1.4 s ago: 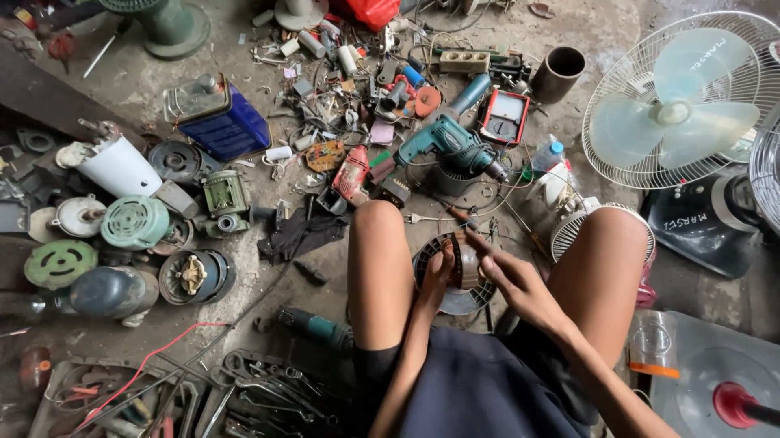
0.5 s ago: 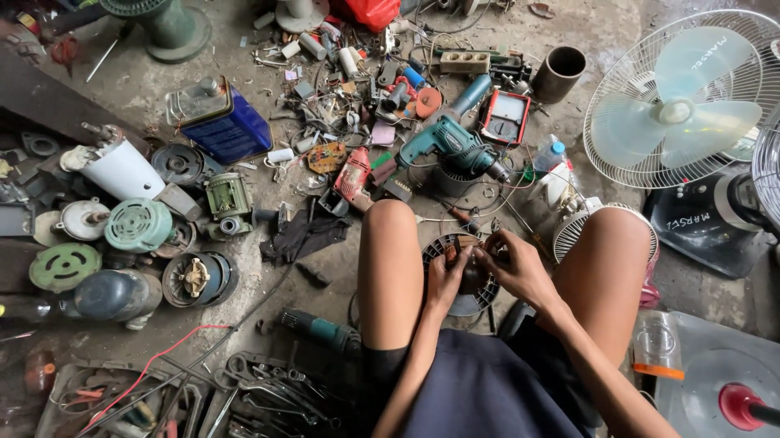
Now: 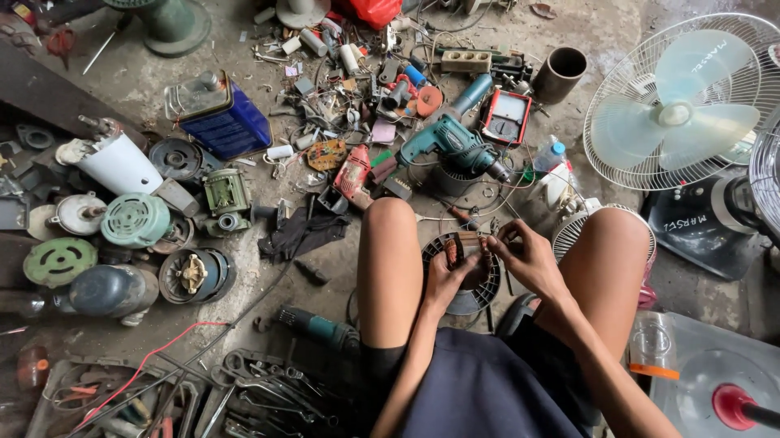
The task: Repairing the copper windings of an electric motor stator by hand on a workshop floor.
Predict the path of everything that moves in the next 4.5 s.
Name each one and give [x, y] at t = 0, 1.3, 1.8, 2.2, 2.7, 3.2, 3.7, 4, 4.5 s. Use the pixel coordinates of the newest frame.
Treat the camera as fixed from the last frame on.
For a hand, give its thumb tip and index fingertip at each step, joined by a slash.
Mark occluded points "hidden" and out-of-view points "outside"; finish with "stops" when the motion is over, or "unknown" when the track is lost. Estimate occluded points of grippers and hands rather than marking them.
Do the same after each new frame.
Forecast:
left hand: [484, 255]/[470, 268] [493, 279]/[476, 258] [493, 278]/[477, 254] [491, 277]/[475, 256] [487, 268]/[474, 257] [493, 277]/[476, 269] [486, 268]/[476, 264] [486, 270]/[478, 266] [486, 275]/[482, 272]
right hand: [486, 243]/[495, 241] [470, 234]/[489, 234] [474, 242]/[493, 241] [470, 241]/[488, 241] [474, 240]/[494, 239] [472, 240]/[493, 243] [476, 242]/[493, 239] [481, 249]/[495, 240] [482, 255]/[495, 253]

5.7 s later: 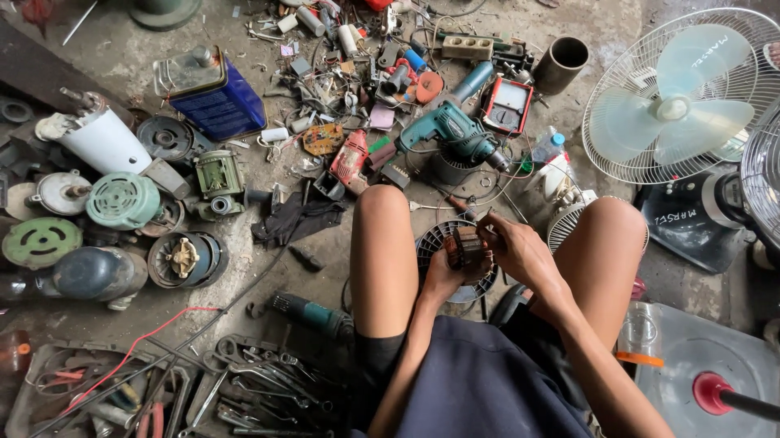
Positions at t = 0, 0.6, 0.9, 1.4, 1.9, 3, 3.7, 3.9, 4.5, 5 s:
left hand: [483, 258]/[477, 255] [486, 264]/[475, 258] [489, 270]/[475, 264] [469, 262]/[463, 267] [467, 254]/[463, 262] [471, 263]/[466, 258] [472, 264]/[459, 264] [470, 263]/[458, 262] [472, 262]/[460, 261] [484, 261]/[473, 253]
right hand: [489, 239]/[481, 226] [493, 233]/[502, 228] [487, 245]/[502, 241] [469, 234]/[486, 232] [467, 240]/[479, 235] [471, 230]/[469, 222] [469, 239]/[469, 234] [468, 247]/[467, 238] [470, 253]/[468, 240] [486, 250]/[480, 242]

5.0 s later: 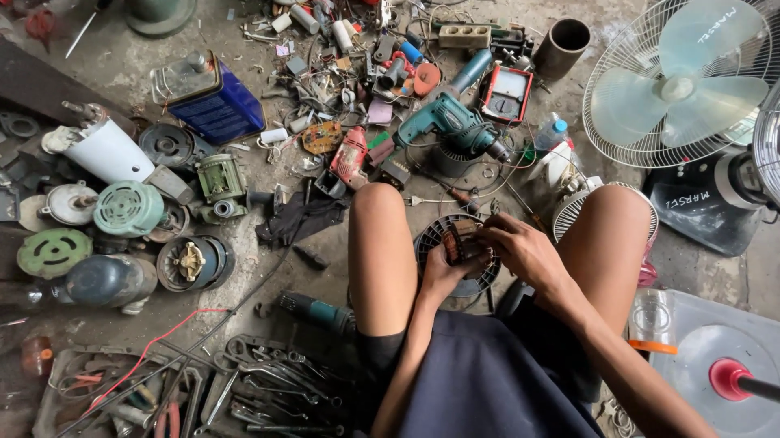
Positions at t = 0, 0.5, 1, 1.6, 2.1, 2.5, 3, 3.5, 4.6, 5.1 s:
motor stator with copper windings: [464, 242] [466, 254] [462, 246] [451, 248] [449, 252] [451, 253] [447, 251] [451, 247] [463, 253] [464, 250]
left hand: [488, 256]/[477, 249] [493, 265]/[479, 260] [482, 266]/[469, 262] [472, 267]/[460, 254] [468, 272]/[455, 264] [476, 269]/[463, 266] [467, 270]/[455, 266] [463, 272]/[443, 268] [480, 258]/[461, 272] [487, 268]/[473, 261]
right hand: [490, 246]/[483, 237] [481, 244]/[481, 242] [468, 248]/[471, 245] [469, 250]/[466, 247] [459, 267]/[453, 251] [474, 257]/[470, 251] [462, 265]/[459, 251] [464, 258]/[461, 245] [496, 235]/[495, 229] [484, 245]/[485, 234]

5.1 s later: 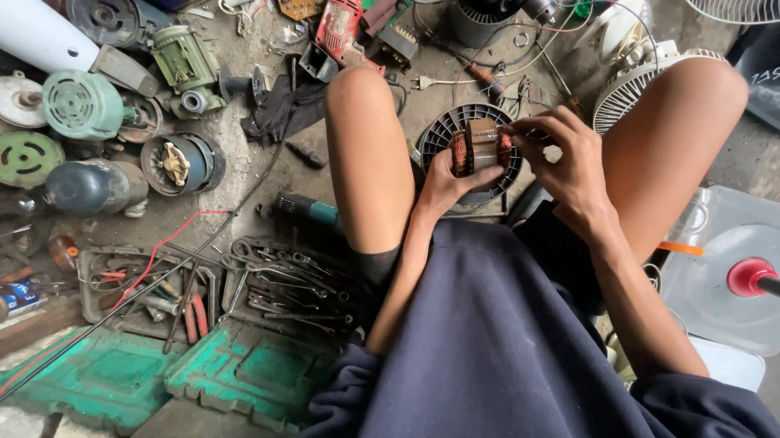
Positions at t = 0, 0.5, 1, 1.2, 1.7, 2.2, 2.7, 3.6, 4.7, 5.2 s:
motor stator with copper windings: [481, 147] [476, 146] [473, 153] [471, 156] [467, 155] [469, 147] stops
left hand: [508, 172]/[492, 161] [498, 171]/[487, 161] [489, 177]/[474, 173] [488, 177]/[474, 176] [478, 174]/[467, 174] [490, 173]/[476, 164] [480, 171]/[470, 159] [484, 170]/[463, 170] [480, 170]/[467, 166] [480, 172]/[472, 156]
right hand: [507, 140]/[511, 126] [498, 149]/[490, 148] [495, 159]/[491, 161] [478, 159]/[477, 164] [470, 162]/[465, 163] [490, 150]/[485, 154] [486, 145]/[488, 152] [489, 145]/[493, 153] [472, 142]/[478, 148] [468, 146]/[477, 152]

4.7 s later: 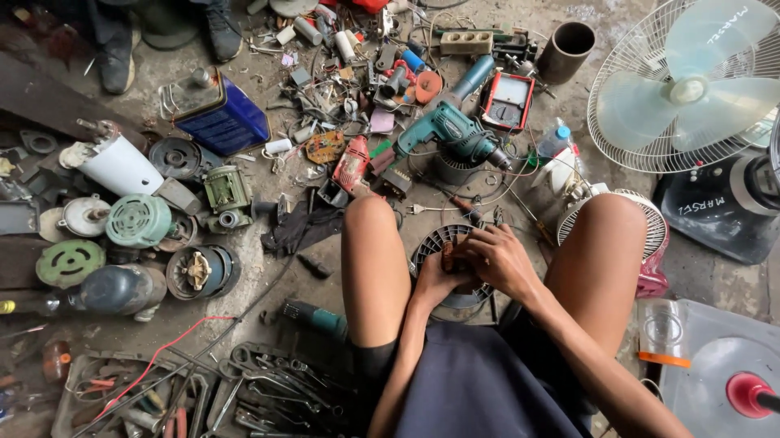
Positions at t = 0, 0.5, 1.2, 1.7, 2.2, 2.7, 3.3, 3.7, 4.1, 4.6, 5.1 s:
left hand: [472, 277]/[461, 273] [473, 278]/[464, 265] [479, 279]/[468, 270] [485, 276]/[459, 278] [484, 286]/[472, 283] [482, 290]/[456, 287] [480, 284]/[461, 281] [482, 283]/[470, 271] [485, 285]/[474, 273] [473, 286]/[459, 281] [491, 283]/[480, 269]
right hand: [462, 251]/[467, 256] [459, 254]/[466, 258] [467, 262]/[473, 263] [493, 257]/[498, 261] [469, 267]/[469, 268] [478, 267]/[484, 270] [476, 270]/[477, 270] [473, 272]/[473, 262] [473, 267]/[478, 268] [455, 260]/[458, 262] [476, 263]/[480, 267]

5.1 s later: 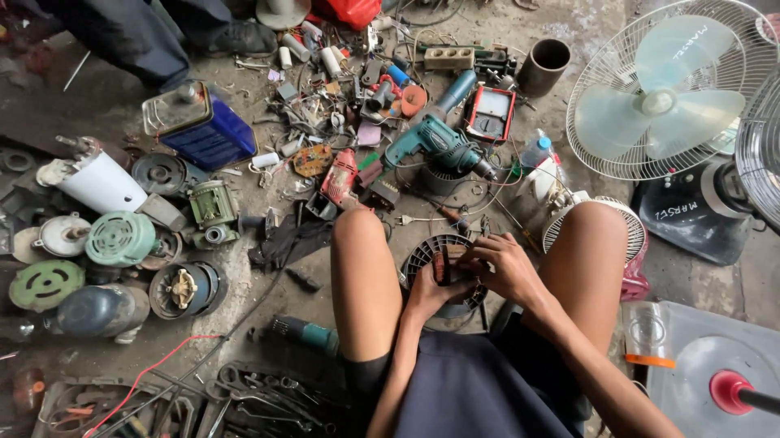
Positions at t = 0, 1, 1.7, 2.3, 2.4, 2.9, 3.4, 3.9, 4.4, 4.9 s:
left hand: [480, 282]/[469, 269] [461, 283]/[452, 275] [467, 285]/[457, 274] [478, 290]/[450, 281] [482, 284]/[467, 271] [481, 281]/[468, 262] [465, 289]/[457, 276] [466, 281]/[457, 268] [468, 281]/[459, 271] [476, 280]/[464, 270]
right hand: [465, 263]/[470, 266] [443, 264]/[450, 266] [452, 265]/[461, 267] [456, 267]/[463, 266] [468, 270]/[473, 272] [464, 266]/[468, 264] [451, 266]/[460, 264] [453, 262]/[461, 262] [459, 264]/[468, 263] [462, 263]/[468, 260]

